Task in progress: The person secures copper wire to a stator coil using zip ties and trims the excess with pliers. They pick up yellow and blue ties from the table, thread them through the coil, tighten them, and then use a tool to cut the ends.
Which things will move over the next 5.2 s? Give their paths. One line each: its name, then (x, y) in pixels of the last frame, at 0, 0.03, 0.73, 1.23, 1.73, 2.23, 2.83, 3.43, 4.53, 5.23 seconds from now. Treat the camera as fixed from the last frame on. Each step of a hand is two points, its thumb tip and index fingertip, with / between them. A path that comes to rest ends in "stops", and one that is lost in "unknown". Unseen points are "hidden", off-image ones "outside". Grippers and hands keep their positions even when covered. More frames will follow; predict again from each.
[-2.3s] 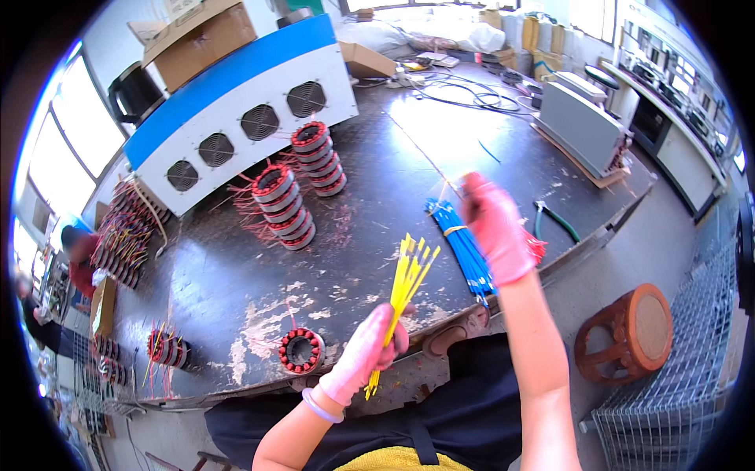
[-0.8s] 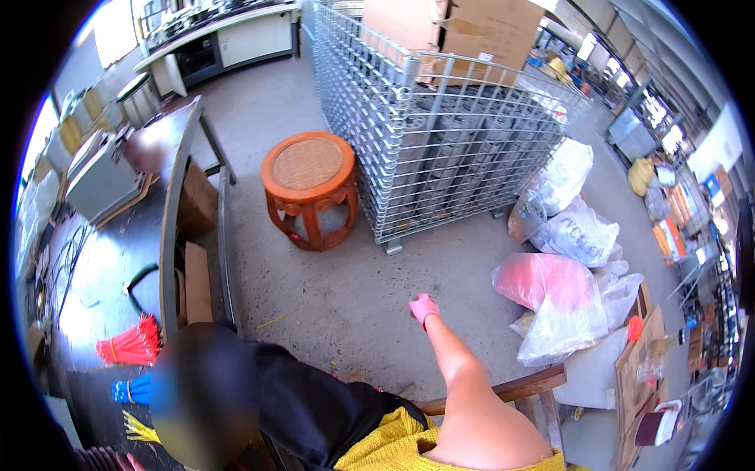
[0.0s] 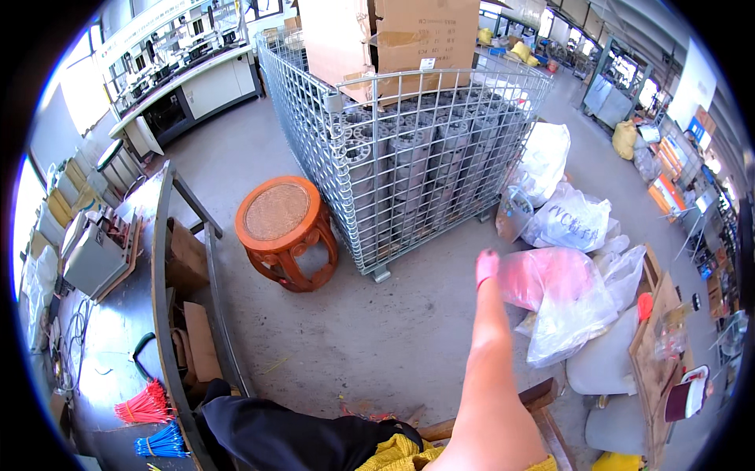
right hand: (478, 249)/(476, 252) (469, 257)/(466, 260) (196, 457)/outside outside outside outside outside outside outside outside

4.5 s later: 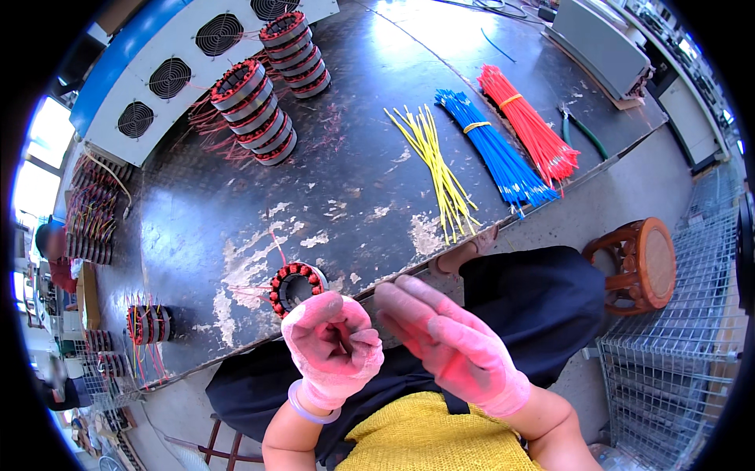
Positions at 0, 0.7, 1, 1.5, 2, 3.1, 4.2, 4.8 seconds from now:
left hand: (368, 321)/(328, 294) (410, 331)/(399, 339) (405, 341)/(405, 344) (372, 333)/(337, 304) (378, 352)/(417, 286) (399, 332)/(372, 314) (391, 346)/(389, 343) (378, 340)/(384, 330)
right hand: (441, 319)/(399, 276) (453, 318)/(405, 279) (429, 344)/(411, 284) (468, 309)/(410, 265) (429, 349)/(406, 250) (423, 376)/(413, 347) (409, 364)/(424, 364) (419, 376)/(408, 354)

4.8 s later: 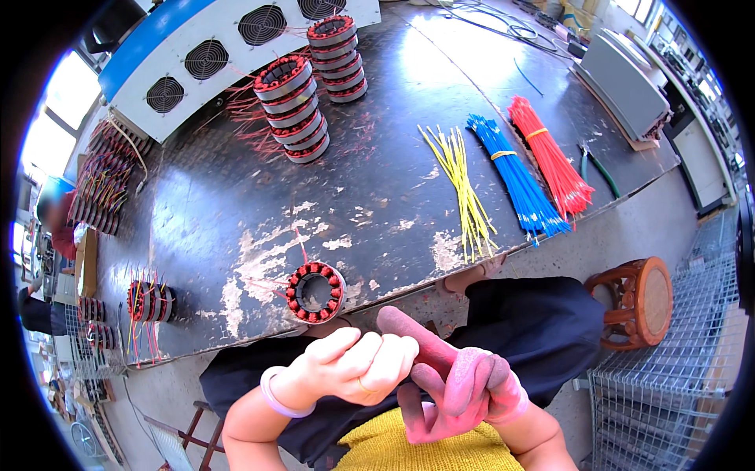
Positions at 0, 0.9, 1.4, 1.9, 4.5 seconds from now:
left hand: (397, 345)/(404, 336) (403, 349)/(382, 384) (402, 364)/(389, 387) (375, 357)/(378, 381) (244, 39)/(268, 4)
right hand: (428, 384)/(426, 361) (426, 403)/(420, 338) (422, 411)/(414, 341) (447, 414)/(447, 330) (311, 239)/(306, 231)

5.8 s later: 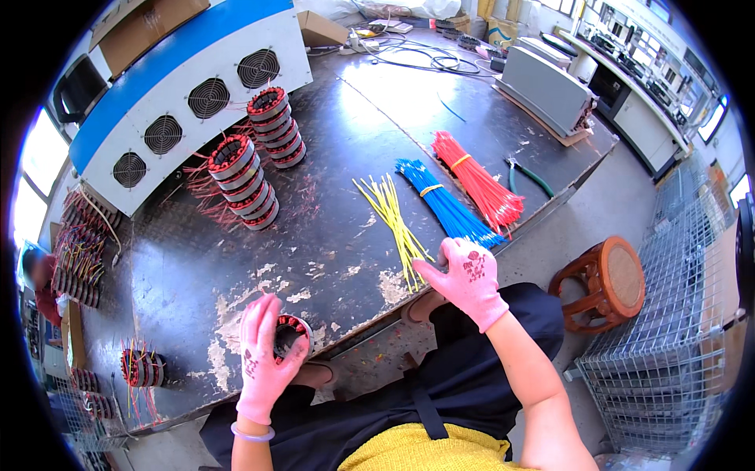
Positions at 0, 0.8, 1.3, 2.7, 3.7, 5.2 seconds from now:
stator coil with red windings: (289, 337) (285, 340) (293, 329) (300, 342) (307, 343) (311, 344)
single yellow tie: hidden (420, 208) (421, 198) (281, 328) (289, 327) (293, 331)
left hand: (303, 342)/(275, 300) (313, 350)/(268, 319) (308, 361)/(313, 336) (307, 313)/(308, 306) (317, 315)/(320, 297) (321, 315)/(318, 302)
right hand: (412, 268)/(444, 260) (450, 233)/(460, 234) (453, 221)/(452, 231) (350, 340)/(352, 331) (350, 288)/(348, 293) (352, 312)/(347, 306)

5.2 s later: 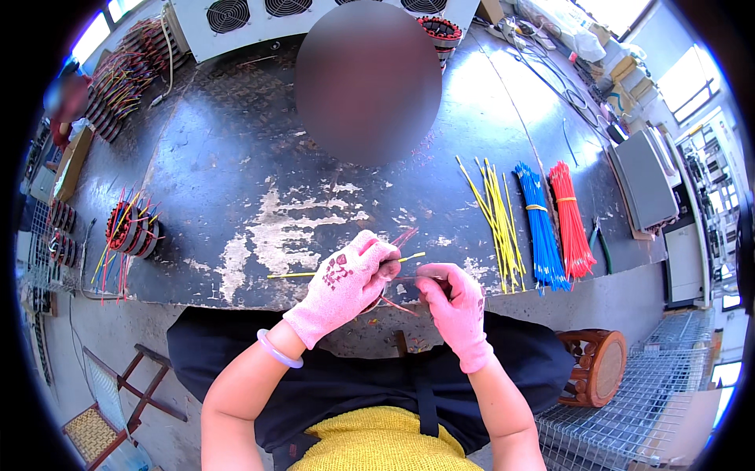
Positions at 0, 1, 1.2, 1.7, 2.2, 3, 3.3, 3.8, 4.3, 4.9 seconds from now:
stator coil with red windings: (367, 297) (340, 267) (340, 267) (343, 268) stops
left hand: (387, 269)/(392, 255) (399, 287)/(399, 274) (397, 289)/(397, 277) (397, 291)/(399, 286) stops
right hand: (418, 282)/(417, 272) (413, 266)/(412, 266) (420, 265)/(426, 248) (421, 289)/(414, 298) (414, 283)/(420, 281) (417, 292)/(418, 283) (424, 291)/(433, 276) (416, 304)/(422, 278) (423, 307)/(419, 294) (411, 282)/(413, 297)

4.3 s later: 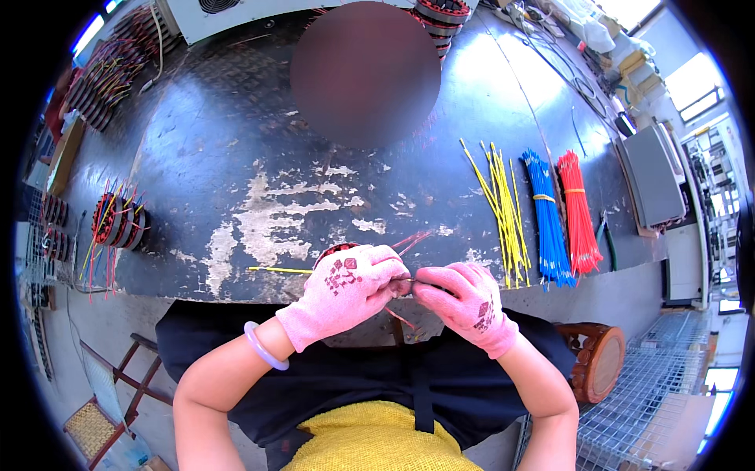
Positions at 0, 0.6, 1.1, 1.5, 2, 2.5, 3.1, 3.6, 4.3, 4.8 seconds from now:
stator coil with red windings: (339, 256) (340, 254) (343, 256) (341, 255) (332, 255) (335, 256) (333, 253) (357, 283) (346, 281) (356, 278)
left hand: (399, 287)/(400, 278) (396, 290)/(398, 283) (398, 293)/(401, 283) (397, 290)/(399, 284) (384, 294)/(390, 287) (385, 294)/(391, 289) (385, 291)/(387, 284) (376, 283)/(376, 275) (358, 261)/(364, 233) (373, 267)/(373, 217)
right hand: (422, 302)/(417, 289) (409, 275)/(411, 291) (415, 289)/(410, 295) (415, 290)/(416, 282) (428, 305)/(436, 273) (416, 290)/(413, 288) (411, 295)/(413, 280) (394, 288)/(395, 273) (539, 276)/(540, 294) (560, 311)/(558, 324)

